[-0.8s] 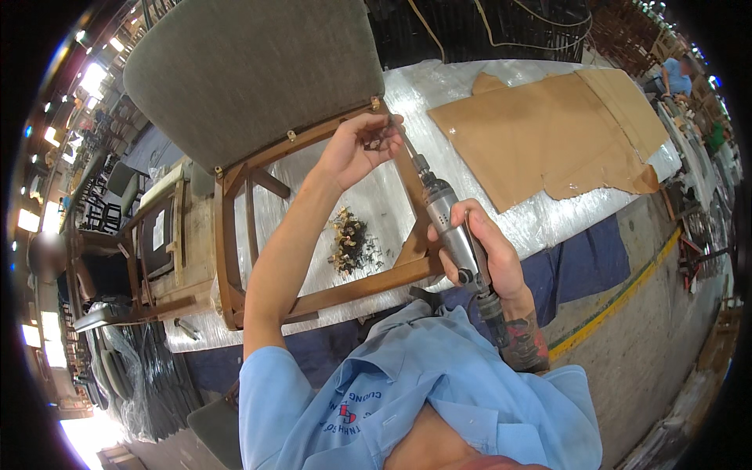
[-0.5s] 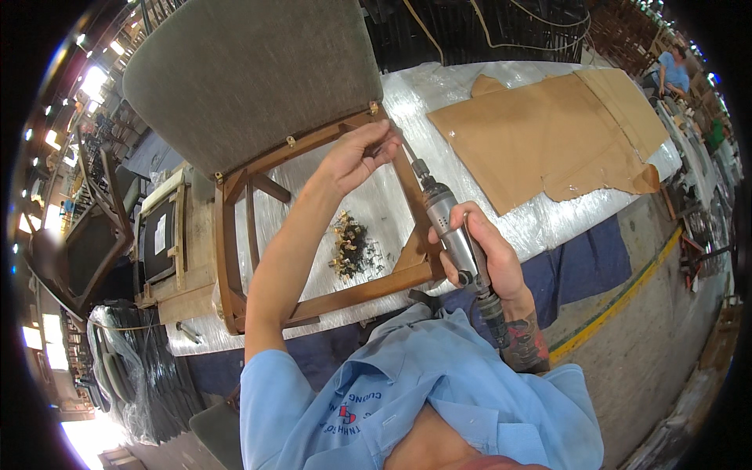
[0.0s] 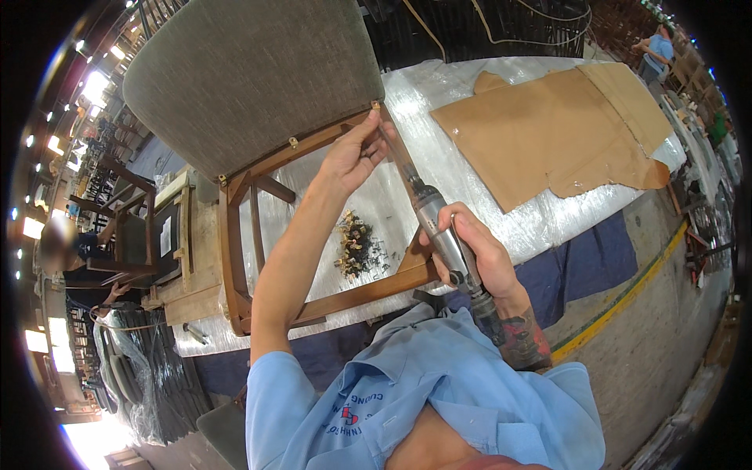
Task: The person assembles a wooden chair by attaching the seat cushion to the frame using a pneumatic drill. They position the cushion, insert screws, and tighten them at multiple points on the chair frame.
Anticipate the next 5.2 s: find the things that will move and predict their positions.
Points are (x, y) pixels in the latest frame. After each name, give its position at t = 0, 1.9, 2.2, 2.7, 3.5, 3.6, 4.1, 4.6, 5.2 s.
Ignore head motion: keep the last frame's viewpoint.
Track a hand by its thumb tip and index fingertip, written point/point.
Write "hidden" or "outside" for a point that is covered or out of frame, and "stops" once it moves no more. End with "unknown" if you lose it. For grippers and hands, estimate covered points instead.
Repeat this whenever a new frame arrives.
silver pneumatic drill: (444, 237) (431, 195) (425, 188) (418, 187) (407, 212) (401, 221) (379, 239) (367, 242) (332, 228)
handful of small dark screws: (369, 148) hidden hidden hidden (335, 176) (328, 174) (320, 171) (316, 170) hidden
left hand: (372, 114)/(381, 121) (382, 112)/(381, 129) (382, 110)/(378, 127) (386, 114)/(387, 132) (334, 159)/(342, 159) (327, 157)/(333, 156) (316, 149)/(322, 151) (310, 144)/(320, 149) (312, 138)/(317, 149)
right hand: (460, 214)/(443, 228) (432, 157)/(419, 168) (424, 149)/(412, 160) (411, 150)/(399, 146) (405, 173)/(388, 183) (397, 185)/(380, 195) (372, 207)/(358, 218) (359, 212)/(346, 221) (322, 192)/(313, 201)

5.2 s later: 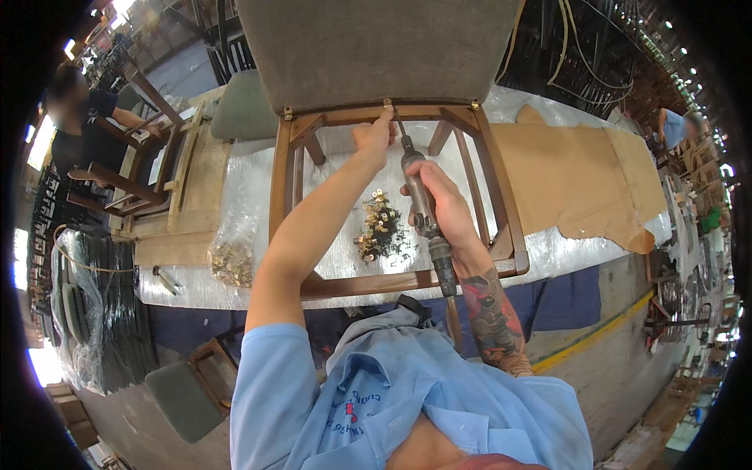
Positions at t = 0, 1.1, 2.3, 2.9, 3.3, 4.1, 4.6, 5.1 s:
silver pneumatic drill: (424, 206) (410, 194) (456, 232) (458, 228) (447, 234) (448, 236) (464, 226) (483, 202)
left hand: (390, 107)/(389, 121) (395, 108)/(395, 126) (404, 133)/(412, 140) (409, 134)/(419, 135) (408, 120)/(418, 130) (413, 114)/(420, 129) (409, 100)/(416, 135) (454, 148)/(452, 180)
right hand: (428, 166)/(409, 172) (420, 155)/(408, 148) (471, 197)/(448, 197) (475, 201)/(452, 198) (461, 204)/(436, 207) (460, 205)/(436, 205) (492, 201)/(460, 183) (496, 212)/(511, 170)

